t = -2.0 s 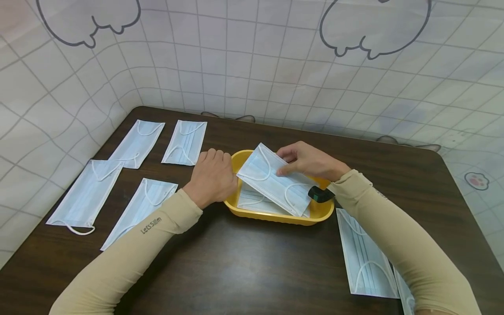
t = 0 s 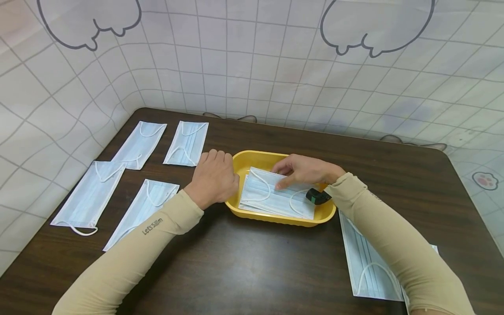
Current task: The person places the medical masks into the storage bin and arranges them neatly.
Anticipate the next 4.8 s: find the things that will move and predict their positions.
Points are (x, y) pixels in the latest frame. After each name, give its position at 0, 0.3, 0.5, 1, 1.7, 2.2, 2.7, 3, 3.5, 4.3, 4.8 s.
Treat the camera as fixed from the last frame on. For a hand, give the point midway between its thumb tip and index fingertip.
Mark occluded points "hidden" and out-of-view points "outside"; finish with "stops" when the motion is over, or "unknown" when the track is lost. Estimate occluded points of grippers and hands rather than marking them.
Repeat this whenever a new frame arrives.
right hand: (271, 183) (267, 180) (267, 178) (272, 173) (283, 173) (293, 172) (309, 172) (320, 173) (342, 179) (361, 195) (372, 202)

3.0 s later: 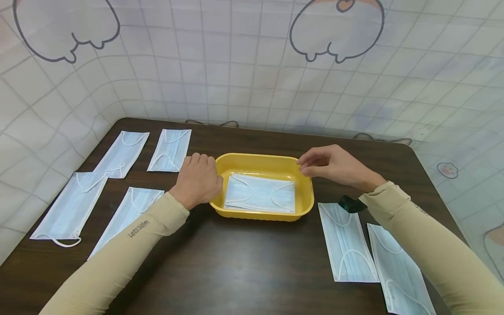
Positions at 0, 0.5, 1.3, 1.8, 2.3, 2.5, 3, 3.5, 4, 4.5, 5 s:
light blue medical mask: (346, 242) (346, 242) (346, 242) (346, 242) (348, 241) (348, 241) (345, 235) (345, 229) (342, 225) (342, 221) (343, 216)
right hand: (297, 170) (317, 174) (336, 189) (347, 195) (344, 203) (343, 204) (342, 203) (341, 196) (337, 198) (338, 201) (337, 197)

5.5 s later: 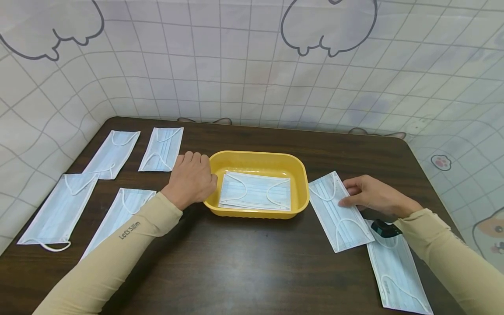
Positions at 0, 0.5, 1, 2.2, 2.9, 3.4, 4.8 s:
light blue medical mask: (339, 211) (342, 210) (346, 200) (348, 180) (333, 171) (321, 167) (289, 161)
right hand: (333, 197) (335, 194) (342, 185) (346, 169) (332, 161) (322, 157) (288, 148)

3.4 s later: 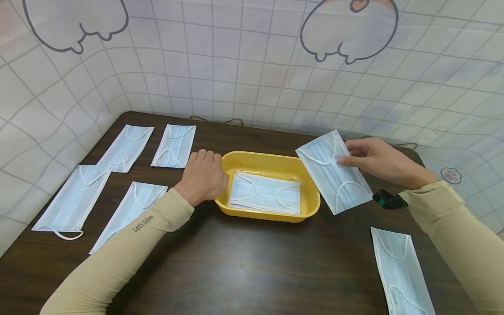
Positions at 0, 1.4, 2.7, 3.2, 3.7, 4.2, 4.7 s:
light blue medical mask: (335, 172) (303, 165) (281, 176) (271, 185) (268, 192) stops
right hand: (336, 162) (301, 152) (276, 162) (262, 173) (257, 181) (256, 182) (256, 177)

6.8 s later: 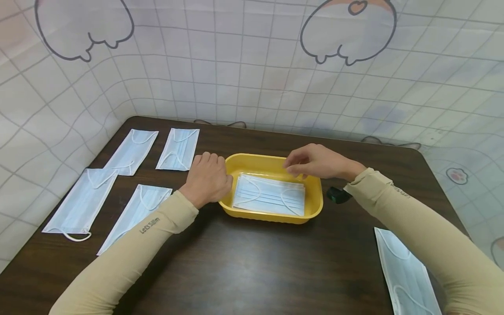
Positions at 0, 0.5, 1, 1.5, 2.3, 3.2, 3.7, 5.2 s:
light blue medical mask: (406, 274) (406, 274) (406, 274) (406, 274) (406, 274) (408, 275) (408, 274) (373, 253)
right hand: (285, 171) (300, 169) (319, 173) (336, 183) (357, 206) (373, 224) (378, 229) (372, 221)

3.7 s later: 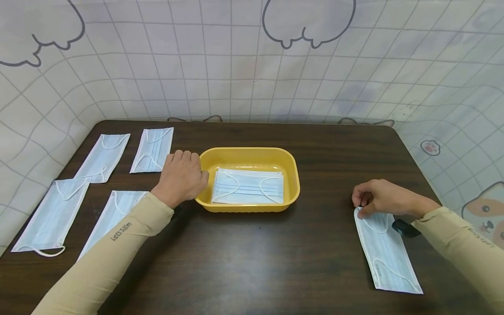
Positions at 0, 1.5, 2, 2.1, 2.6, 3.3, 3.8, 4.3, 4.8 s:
light blue medical mask: (386, 248) (353, 232) (354, 231) (354, 230) (354, 232) (350, 230) (347, 224) (343, 216) (343, 219)
right hand: (352, 210) (347, 203) (345, 208) (345, 208) (346, 209) (345, 207) (345, 201) (343, 198) (344, 206)

